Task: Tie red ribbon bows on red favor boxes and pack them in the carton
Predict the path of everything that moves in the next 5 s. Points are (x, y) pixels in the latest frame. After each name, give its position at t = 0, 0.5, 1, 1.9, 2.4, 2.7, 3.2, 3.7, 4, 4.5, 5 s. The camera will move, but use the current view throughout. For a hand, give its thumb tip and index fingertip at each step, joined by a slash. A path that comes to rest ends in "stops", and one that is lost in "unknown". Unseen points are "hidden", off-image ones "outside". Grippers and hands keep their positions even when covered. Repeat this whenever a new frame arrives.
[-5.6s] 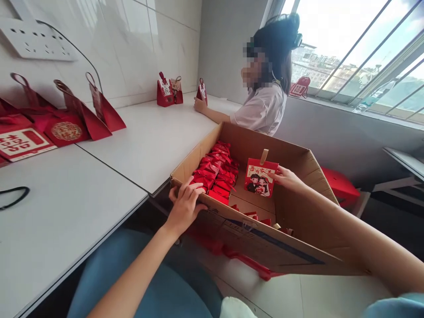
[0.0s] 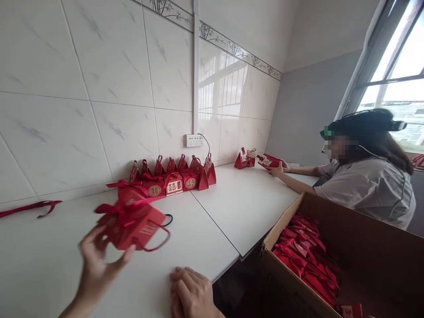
red favor box with ribbon bow and cord handle: (132, 223) (189, 267) (178, 264) (209, 270) (206, 293) (195, 279) (194, 279) (195, 283) (196, 284) (197, 282) (211, 280)
left hand: (137, 246)/(110, 226) (177, 294)/(173, 253) (152, 261)/(148, 243) (177, 253)/(185, 246) (173, 286)/(190, 247) (184, 263)/(183, 254) (177, 253)/(173, 246) (179, 257)/(170, 278) (176, 259)/(169, 281) (180, 260)/(175, 277) outside
right hand: (173, 297)/(154, 297) (211, 268)/(211, 242) (208, 275)/(206, 272) (225, 250)/(195, 266) outside/(231, 254) (205, 311)/(208, 258) (214, 237)/(212, 243) (210, 247)/(218, 264) (212, 248)/(219, 265) (216, 288)/(215, 241) (214, 312)/(234, 245)

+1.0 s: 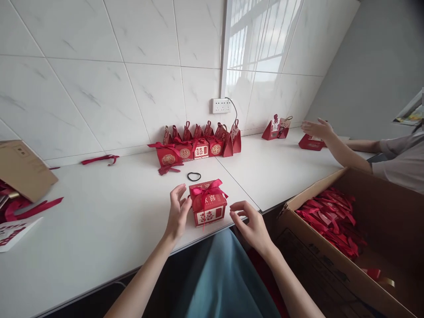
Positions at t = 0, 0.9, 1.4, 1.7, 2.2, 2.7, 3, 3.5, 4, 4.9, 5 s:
red favor box with ribbon bow and cord handle: (208, 203) (234, 209) (233, 219) (221, 214) (221, 214) (222, 216) (223, 217) (223, 216) (236, 214) (366, 220) (383, 223)
left hand: (189, 197)/(184, 187) (209, 193)/(214, 191) (211, 206)/(220, 189) (213, 201)/(212, 197) (208, 194)/(203, 191) (209, 198)/(202, 210) (207, 199)/(202, 211) (211, 199)/(206, 210) (236, 236)/(245, 243) (303, 238)/(316, 223) (299, 236)/(312, 223)
right hand: (232, 214)/(230, 212) (249, 198)/(222, 206) (240, 249)/(256, 199) (229, 234)/(231, 204) (240, 188)/(236, 194) (235, 195)/(241, 208) (237, 196)/(242, 209) (240, 221)/(239, 193) (236, 235)/(259, 195) (412, 229)/(347, 217) outside/(378, 223)

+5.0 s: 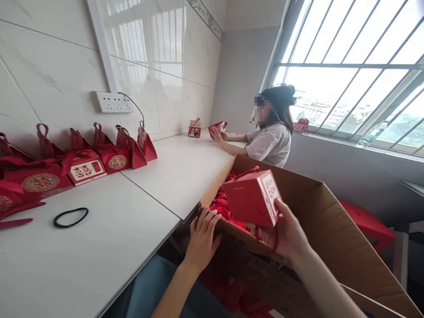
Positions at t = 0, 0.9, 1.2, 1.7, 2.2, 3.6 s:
red favor box with ribbon bow and cord handle: (252, 199) (260, 184) (257, 193) (245, 220) (251, 215) hidden
right hand: (273, 196)/(251, 199) (259, 186)/(266, 180) (257, 199)/(261, 187) (246, 231)/(245, 218) (255, 223)/(252, 206) unknown

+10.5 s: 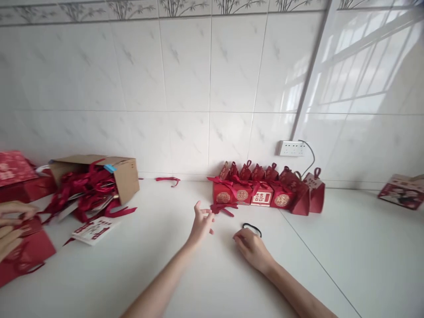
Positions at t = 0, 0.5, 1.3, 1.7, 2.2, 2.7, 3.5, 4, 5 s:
red favor box with ribbon bow and cord handle: (24, 250) (24, 250) (151, 221) (215, 218) (237, 245) (239, 240) (242, 238) (241, 239) (235, 242)
left hand: (208, 214)/(199, 201) (222, 236)/(228, 235) (223, 244)/(224, 243) (216, 229)/(218, 230) (220, 217)/(223, 212) (225, 230)/(222, 210) (231, 236)/(229, 241) (234, 244)/(231, 250) (234, 231)/(228, 217)
right hand: (237, 236)/(233, 242) (236, 233)/(232, 233) (152, 228)/(171, 202) (255, 218)/(270, 197) (245, 253)/(241, 219) (254, 245)/(250, 213) (247, 234)/(252, 217) (250, 231)/(251, 216) (244, 244)/(245, 218)

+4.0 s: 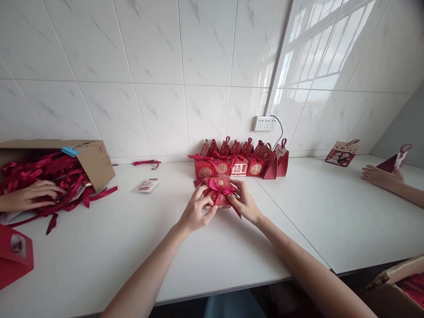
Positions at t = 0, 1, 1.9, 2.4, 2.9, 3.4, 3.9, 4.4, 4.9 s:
left hand: (215, 206)/(213, 211) (215, 197)/(209, 186) (213, 199)/(212, 192) (215, 198)/(212, 194) (221, 202)/(220, 199) (220, 200)/(219, 200) (210, 194)/(209, 201) (215, 198)/(210, 196) (174, 186)/(172, 194)
right hand: (228, 193)/(229, 183) (223, 204)/(223, 184) (204, 223)/(206, 232) (223, 209)/(225, 228) (229, 199)/(227, 201) (229, 200)/(228, 194) (229, 193)/(232, 194) (223, 198)/(229, 186) (261, 182)/(261, 183)

